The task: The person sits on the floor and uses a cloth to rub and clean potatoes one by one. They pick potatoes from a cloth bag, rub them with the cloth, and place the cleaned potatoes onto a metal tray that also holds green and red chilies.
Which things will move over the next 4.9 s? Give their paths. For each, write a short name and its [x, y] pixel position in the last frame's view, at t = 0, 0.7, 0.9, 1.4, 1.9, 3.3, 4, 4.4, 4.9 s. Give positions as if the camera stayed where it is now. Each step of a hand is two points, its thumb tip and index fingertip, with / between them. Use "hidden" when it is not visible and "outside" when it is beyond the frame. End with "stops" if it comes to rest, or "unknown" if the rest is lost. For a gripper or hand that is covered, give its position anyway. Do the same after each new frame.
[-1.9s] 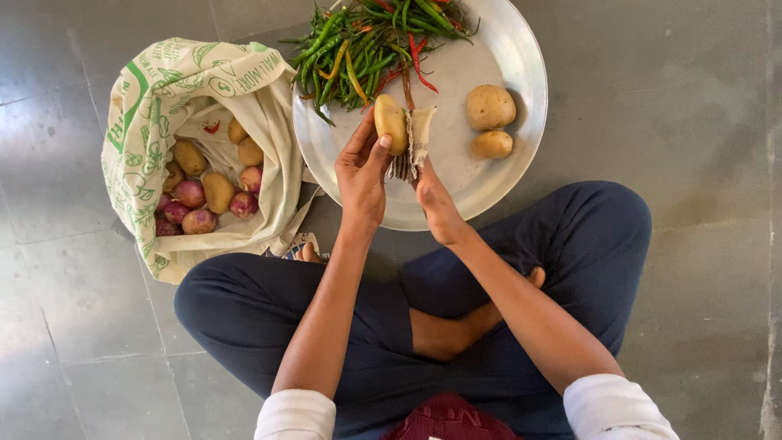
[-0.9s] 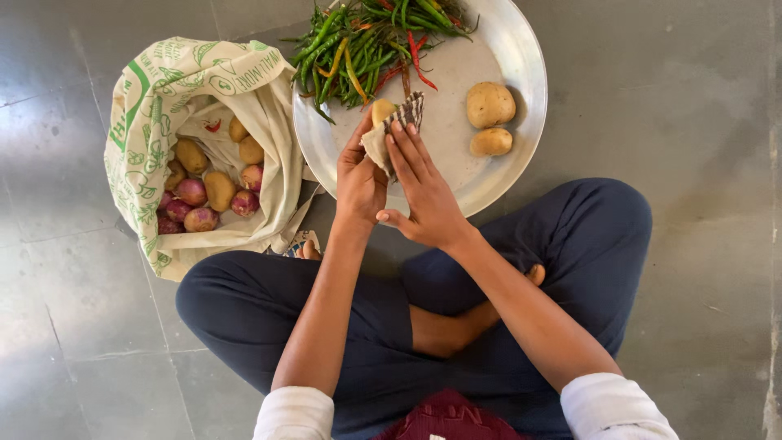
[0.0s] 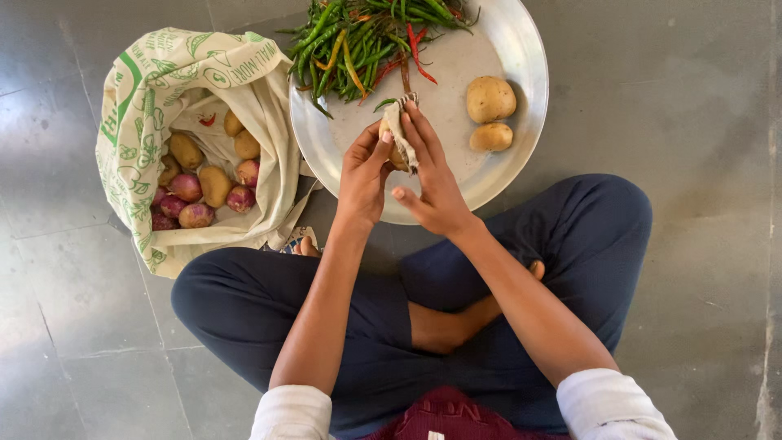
brown and white striped cloth: [400, 127] [417, 135] [423, 133] [432, 116] [405, 133] [423, 126] [424, 130] [425, 137] [427, 128]
large oblong potato: [391, 138] [380, 123] [388, 122] [405, 126] [389, 115] [407, 126] [413, 127] [413, 138] [415, 150]
left hand: [386, 134]/[396, 120] [365, 127]/[362, 117] [377, 131]/[368, 124] [406, 142]/[395, 114] [386, 136]/[377, 111] [411, 149]/[400, 115] [411, 151]/[399, 111] [408, 161]/[404, 113] [414, 163]/[404, 131]
right hand: [391, 189]/[406, 113] [411, 187]/[413, 143] [413, 186]/[419, 137] [425, 171]/[431, 120] [383, 208]/[406, 131] [433, 137]/[433, 113] [419, 138]/[412, 121] [425, 143]/[417, 123] [430, 127]/[416, 115]

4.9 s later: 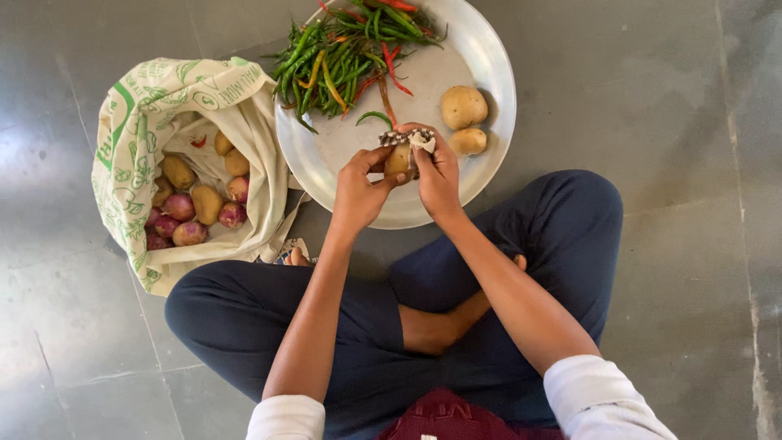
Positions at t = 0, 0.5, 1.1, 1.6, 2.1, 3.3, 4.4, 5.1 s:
brown and white striped cloth: [413, 142] [531, 106] [581, 114] [569, 102] [563, 110] [535, 115] [497, 126] [464, 149]
large oblong potato: [401, 161] [408, 154] [507, 131] stops
flat oval potato: [177, 171] [177, 171] [177, 171] [177, 171] [177, 171] [167, 162] [216, 158] [390, 161]
left hand: [403, 176]/[393, 146] [406, 171]/[392, 136] [500, 135]/[490, 111] [465, 145]/[456, 120] [141, 149]/[133, 140] [175, 159]/[146, 133] [231, 142]/[202, 127] [393, 152]/[358, 130]
right hand: [415, 141]/[402, 130] [562, 102]/[550, 82] [610, 114]/[600, 93] [603, 100]/[588, 81] [586, 116]/[582, 97] [558, 117]/[545, 96] [519, 109]/[497, 104] [504, 136]/[465, 116]

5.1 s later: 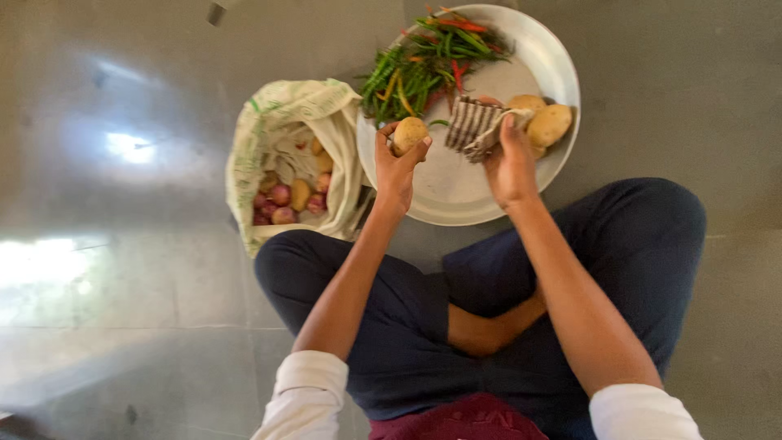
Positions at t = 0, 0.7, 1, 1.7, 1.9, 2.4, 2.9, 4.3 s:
brown and white striped cloth: [480, 128] [472, 120] [453, 125] [445, 127] [443, 129] [447, 133] [458, 133] [469, 140]
flat oval potato: [411, 134] [424, 121] [430, 123] [433, 126] [436, 129] [445, 136] [453, 142] [457, 145]
left hand: [426, 137]/[403, 122] [447, 146]/[427, 110] [448, 151]/[435, 124] [434, 138]/[445, 122] [431, 137]/[448, 127] [445, 150]/[459, 138] [456, 161]/[462, 140] [459, 170]/[465, 139]
right hand: [513, 113]/[483, 100] [488, 113]/[465, 86] [455, 143]/[458, 99] [433, 156]/[452, 111] [430, 163]/[440, 118] [440, 156]/[444, 121] [460, 147]/[461, 121] [476, 157]/[480, 125]

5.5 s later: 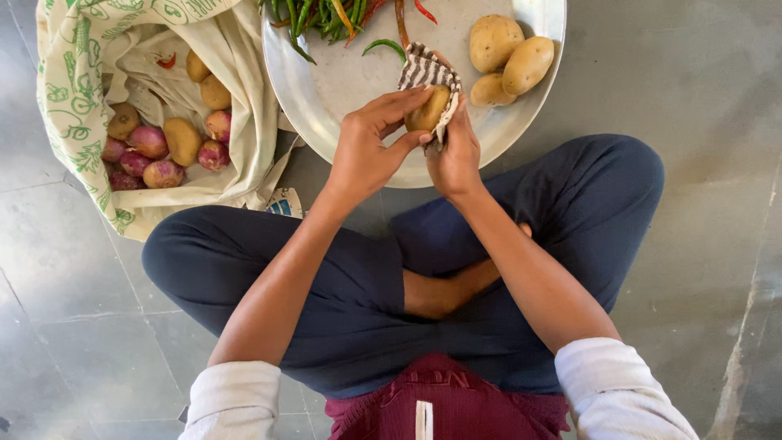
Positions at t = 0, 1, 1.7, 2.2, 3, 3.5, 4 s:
brown and white striped cloth: [434, 86] [413, 94] [432, 84] [413, 88] [424, 89] [418, 86] [431, 77]
flat oval potato: [428, 109] hidden [420, 94] [416, 92] [410, 89] [414, 91] [418, 93]
left hand: [426, 136]/[427, 90] [402, 101]/[410, 72] [416, 110]/[418, 75] [398, 95]/[410, 72] [400, 98]/[409, 68] [411, 110]/[416, 83] [407, 108]/[412, 71]
right hand: [466, 99]/[441, 76] [396, 138]/[423, 74] [430, 122]/[453, 61] [400, 134]/[412, 71] [408, 126]/[442, 66] [417, 122]/[430, 57] [435, 112]/[449, 53]

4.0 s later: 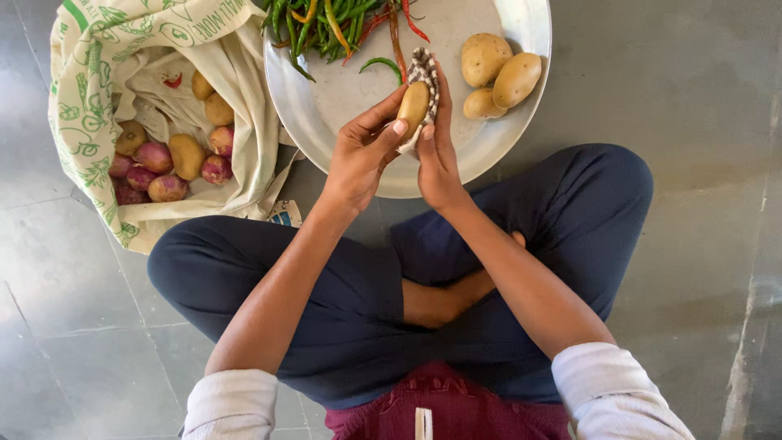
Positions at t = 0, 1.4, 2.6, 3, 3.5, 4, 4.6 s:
brown and white striped cloth: [424, 93] [420, 88] [419, 86] [419, 90] [403, 95] [423, 94] [406, 104]
left hand: [402, 122]/[406, 87] [399, 118]/[403, 87] [405, 123]/[407, 92] [399, 114]/[399, 83] [392, 114]/[401, 94] [407, 124]/[412, 94] [389, 109]/[399, 87]
right hand: [429, 125]/[441, 70] [432, 118]/[430, 68] [430, 119]/[430, 67] [414, 123]/[430, 72] [391, 143]/[408, 85] [430, 121]/[438, 62] [393, 149]/[421, 91]

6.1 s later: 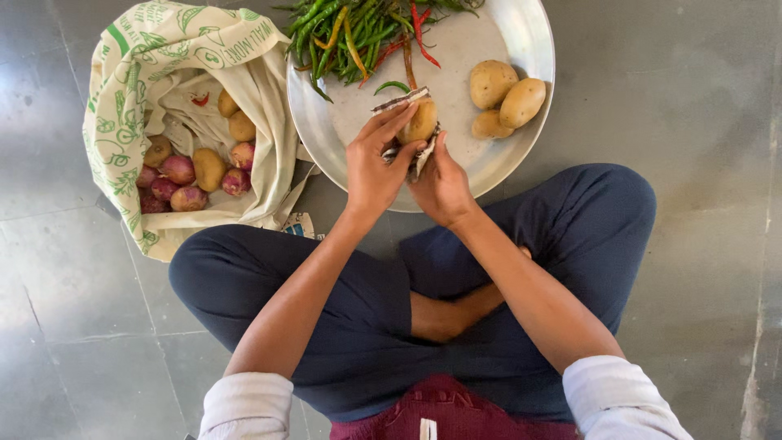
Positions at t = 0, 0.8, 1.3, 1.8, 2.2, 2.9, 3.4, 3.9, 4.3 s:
brown and white striped cloth: [412, 126] [416, 121] [418, 112] [405, 114] [404, 111] [398, 117] [407, 112] [398, 112] [414, 103]
flat oval potato: [419, 121] [391, 121] [398, 125] [390, 123] [394, 133] [395, 131] [396, 130] [402, 133] [407, 135]
left hand: [418, 143]/[412, 102] [410, 136]/[381, 101] [401, 133]/[392, 102] [388, 119]/[389, 101] [385, 119]/[394, 98] [385, 128]/[399, 120] [383, 119]/[395, 100] [386, 118]/[395, 97] [395, 126]/[406, 108]
right hand: [445, 132]/[405, 121] [431, 135]/[412, 117] [437, 127]/[416, 108] [415, 141]/[410, 104] [406, 149]/[415, 102] [380, 174]/[396, 115] [398, 154]/[420, 92] [379, 180]/[401, 114] [406, 152]/[429, 87]

